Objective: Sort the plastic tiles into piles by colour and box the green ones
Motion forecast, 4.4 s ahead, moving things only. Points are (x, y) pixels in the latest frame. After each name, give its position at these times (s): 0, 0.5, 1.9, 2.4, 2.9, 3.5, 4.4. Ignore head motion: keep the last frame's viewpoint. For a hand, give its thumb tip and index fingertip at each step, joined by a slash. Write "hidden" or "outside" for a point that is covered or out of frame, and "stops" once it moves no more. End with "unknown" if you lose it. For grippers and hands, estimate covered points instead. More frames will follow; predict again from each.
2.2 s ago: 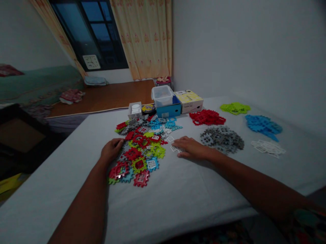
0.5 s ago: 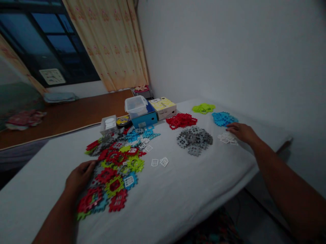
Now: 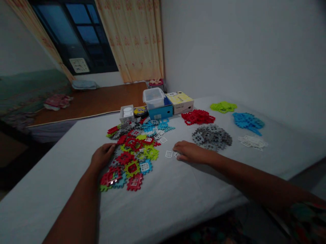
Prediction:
small white square tile: (177, 152) (188, 148) hidden hidden hidden hidden hidden
small white square tile: (177, 155) (177, 155) (182, 154) (242, 130) hidden hidden hidden
small white square tile: hidden hidden hidden hidden hidden (159, 136) (168, 143)
right hand: (178, 157)/(174, 153) (188, 148)/(187, 149) (182, 159)/(181, 153) (238, 130)/(237, 129) (210, 135)/(207, 134) (160, 140)/(157, 135) (168, 146)/(166, 143)

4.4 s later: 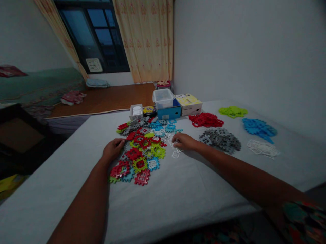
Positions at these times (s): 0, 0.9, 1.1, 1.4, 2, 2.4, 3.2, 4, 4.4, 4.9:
small white square tile: (174, 143) (256, 138) (256, 144) hidden hidden hidden hidden hidden hidden hidden
small white square tile: hidden (181, 149) (181, 149) (181, 149) (185, 148) (199, 137) hidden hidden hidden hidden
small white square tile: hidden (186, 144) (186, 144) (186, 144) (186, 144) (186, 144) (186, 144) (188, 147) (245, 132) hidden
right hand: (175, 146)/(173, 143) (257, 135)/(256, 134) (271, 141)/(270, 142) (261, 134)/(257, 133) (185, 151)/(184, 147) (200, 139)/(199, 136) (225, 129)/(221, 128) (187, 150)/(184, 146) (241, 133)/(240, 131) (241, 130)/(238, 128)

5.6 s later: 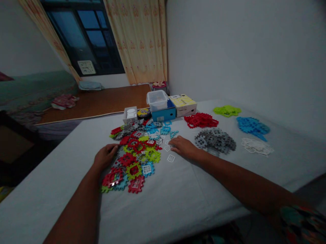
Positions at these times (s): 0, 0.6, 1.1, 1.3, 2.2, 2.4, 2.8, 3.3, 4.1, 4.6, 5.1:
small white square tile: (170, 145) (178, 144) (250, 131) (254, 136) hidden hidden hidden hidden hidden hidden hidden
small white square tile: hidden hidden (169, 142) (169, 142) (169, 142) (172, 143) (185, 144) (249, 140) hidden hidden hidden
small white square tile: hidden (168, 149) (168, 149) (168, 149) (168, 149) (168, 149) (168, 149) (168, 149) (171, 147) (173, 146) (251, 133)
right hand: (172, 150)/(169, 146) (176, 148)/(175, 147) (245, 131)/(246, 131) (253, 136)/(254, 136) (171, 146)/(167, 144) (173, 145)/(170, 143) (183, 148)/(181, 147) (255, 137)/(254, 136) (170, 159)/(166, 156) (176, 151)/(171, 149) (252, 130)/(249, 129)

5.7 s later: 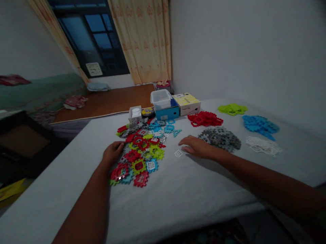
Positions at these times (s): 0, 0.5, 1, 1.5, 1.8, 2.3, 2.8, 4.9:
small white square tile: (178, 153) (178, 153) (178, 153) (178, 153) (178, 153) (178, 153) (178, 153) (264, 135)
small white square tile: (163, 139) (165, 144) (176, 143) (251, 129) hidden hidden hidden hidden
right hand: (183, 148)/(179, 145) (168, 147)/(166, 142) (181, 143)/(176, 139) (254, 129)/(253, 128) (253, 132)/(253, 131) (170, 149)/(166, 142) (174, 145)/(171, 141) (267, 135)/(260, 133)

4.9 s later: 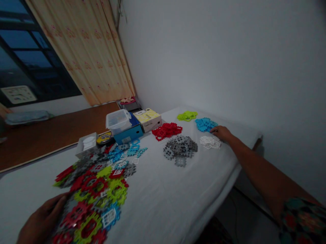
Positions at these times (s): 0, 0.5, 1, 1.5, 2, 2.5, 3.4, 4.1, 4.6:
blue toothed tile: hidden hidden (118, 155) (129, 156) (142, 143) (209, 121) hidden hidden hidden
blue open-frame tile: hidden hidden hidden hidden hidden hidden (131, 160) (173, 126) (209, 122)
right hand: (214, 133)/(210, 132) (184, 136)/(181, 136) (121, 163)/(116, 157) (130, 160)/(130, 158) (145, 144)/(146, 144) (211, 118)/(211, 119) (137, 166)/(129, 160) (174, 123)/(176, 123) (209, 118)/(208, 118)

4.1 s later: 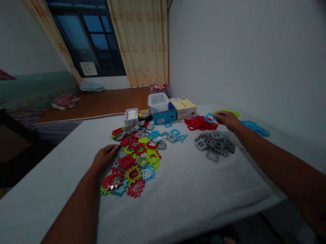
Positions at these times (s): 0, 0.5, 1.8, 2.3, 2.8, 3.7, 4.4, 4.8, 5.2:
blue open-frame tile: (210, 119) (255, 126) hidden hidden hidden hidden hidden hidden hidden
grey toothed tile: (161, 146) (161, 146) (161, 146) (161, 146) (161, 147) (219, 131) hidden hidden hidden
lime green toothed tile: hidden hidden (153, 160) (153, 160) (153, 160) (153, 160) (153, 160) (153, 160) (160, 165)
right hand: (213, 115)/(214, 116) (257, 122)/(256, 121) (175, 143)/(171, 136) unknown

